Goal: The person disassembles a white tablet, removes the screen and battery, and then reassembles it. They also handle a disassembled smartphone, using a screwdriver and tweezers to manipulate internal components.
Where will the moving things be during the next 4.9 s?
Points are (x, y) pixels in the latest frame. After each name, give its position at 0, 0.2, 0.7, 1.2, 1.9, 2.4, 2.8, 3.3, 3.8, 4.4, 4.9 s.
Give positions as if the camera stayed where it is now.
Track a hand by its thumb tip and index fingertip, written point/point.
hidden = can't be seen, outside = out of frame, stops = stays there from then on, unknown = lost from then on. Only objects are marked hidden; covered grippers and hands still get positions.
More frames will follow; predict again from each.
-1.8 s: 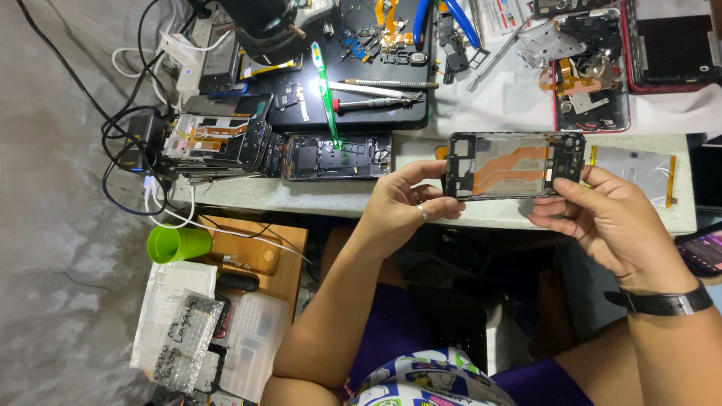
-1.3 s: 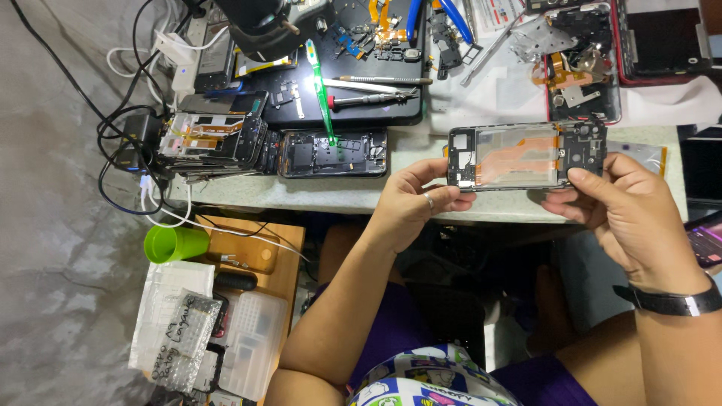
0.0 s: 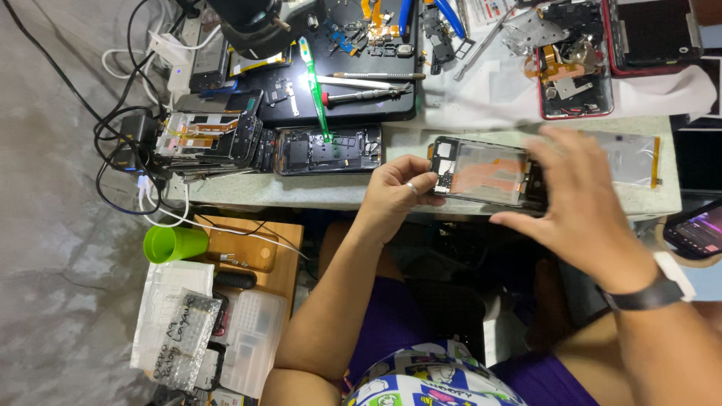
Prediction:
smartphone frame with orange flex cables: (496, 174) (490, 172) (481, 168) (485, 170) (490, 164) (490, 164) (490, 164) (490, 164) (490, 164) (490, 165) (485, 174)
metal tweezers: (357, 82) (357, 82) (357, 82) (357, 82) (357, 82) (357, 82) (357, 82) (394, 58) (413, 41) (426, 159) (400, 186)
metal-handled craft knife: (379, 76) (379, 76) (379, 76) (379, 76) (379, 76) (389, 72) (388, 58) (378, 63) stops
left hand: (432, 174)/(437, 171) (432, 173)/(437, 158) (432, 196)/(425, 132) (435, 202)/(429, 147) (360, 101)/(359, 101) (363, 76)/(364, 80) (361, 64)/(364, 67) (375, 62)/(376, 51) (394, 56)/(396, 43) (422, 173)/(428, 163) (412, 200)/(413, 183)
right hand: (501, 215)/(533, 138) (485, 210)/(497, 135) (480, 206)/(487, 138) (486, 205)/(485, 141) (488, 196)/(480, 159) (490, 193)/(482, 157) (489, 194)/(484, 155) (489, 195)/(483, 157) (490, 195)/(484, 157) (485, 196)/(484, 155) (474, 207)/(480, 144)

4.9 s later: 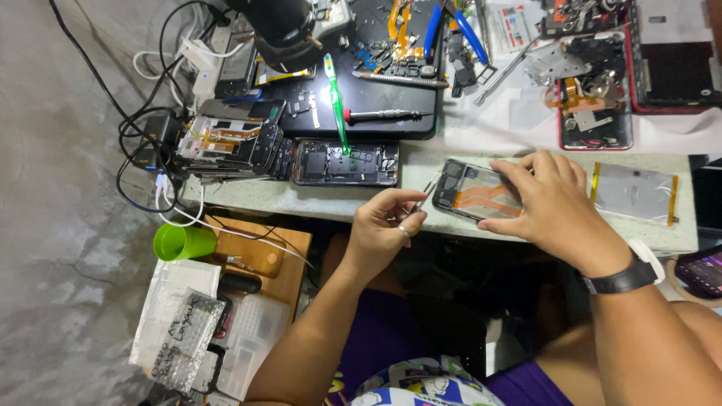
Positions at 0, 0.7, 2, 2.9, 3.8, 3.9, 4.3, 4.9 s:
metal tweezers: (416, 204) (437, 211) (432, 224) (433, 226) (425, 221) stops
left hand: (424, 216)/(426, 199) (439, 229)/(447, 214) (433, 241)/(440, 226) (431, 244)/(439, 231) (421, 239)/(427, 226) (422, 239)/(426, 225) (418, 239)/(422, 222) (419, 244)/(423, 228)
right hand: (484, 228)/(494, 167) (482, 227)/(501, 163) (482, 228)/(502, 164) (481, 230)/(503, 165) (484, 228)/(500, 168) (485, 227)/(499, 170) (491, 223)/(488, 170) (465, 218)/(469, 203)

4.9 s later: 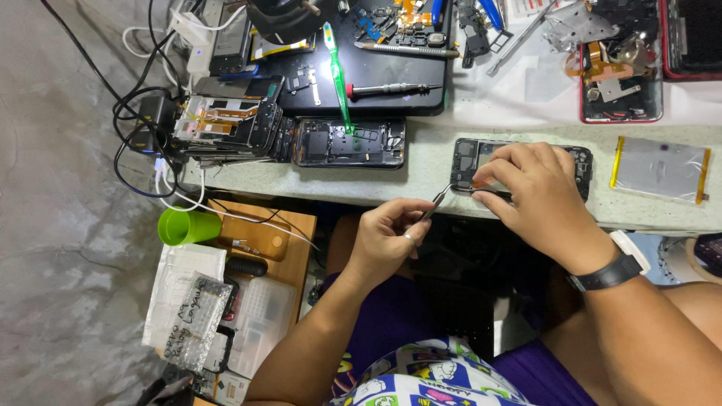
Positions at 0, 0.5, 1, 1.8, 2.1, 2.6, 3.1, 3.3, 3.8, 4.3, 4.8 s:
metal tweezers: (432, 206) (440, 208) (420, 200) (423, 197) (424, 199) (434, 153) (436, 152) stops
left hand: (428, 225)/(434, 208) (433, 225)/(437, 209) (421, 217)/(422, 193) (400, 208)/(408, 196) (403, 204)/(408, 199) (411, 158)/(417, 158) (414, 160)/(417, 154) (424, 169)/(429, 159) (417, 165)/(422, 159) (420, 169)/(428, 158) (422, 164)/(430, 156)
right hand: (479, 197)/(484, 182) (479, 198)/(483, 183) (481, 201)/(498, 141) stops

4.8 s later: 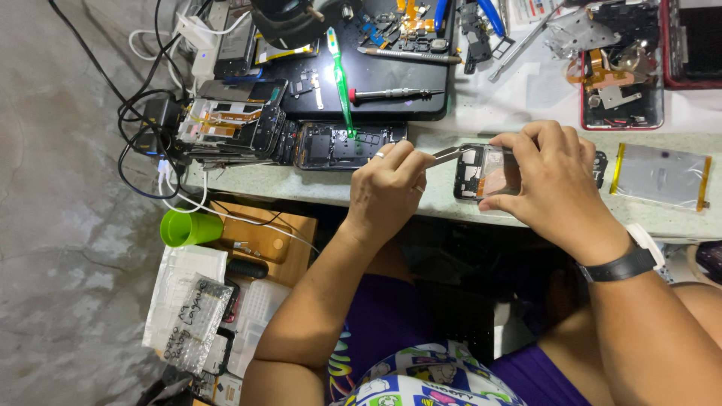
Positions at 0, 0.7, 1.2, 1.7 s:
metal tweezers: (439, 157) (445, 142) (439, 137) (425, 156)
left hand: (420, 167)/(428, 159) (430, 145)/(424, 146) (419, 139)/(426, 132) (404, 165)/(410, 162)
right hand: (483, 209)/(496, 143) (484, 208)/(482, 144) stops

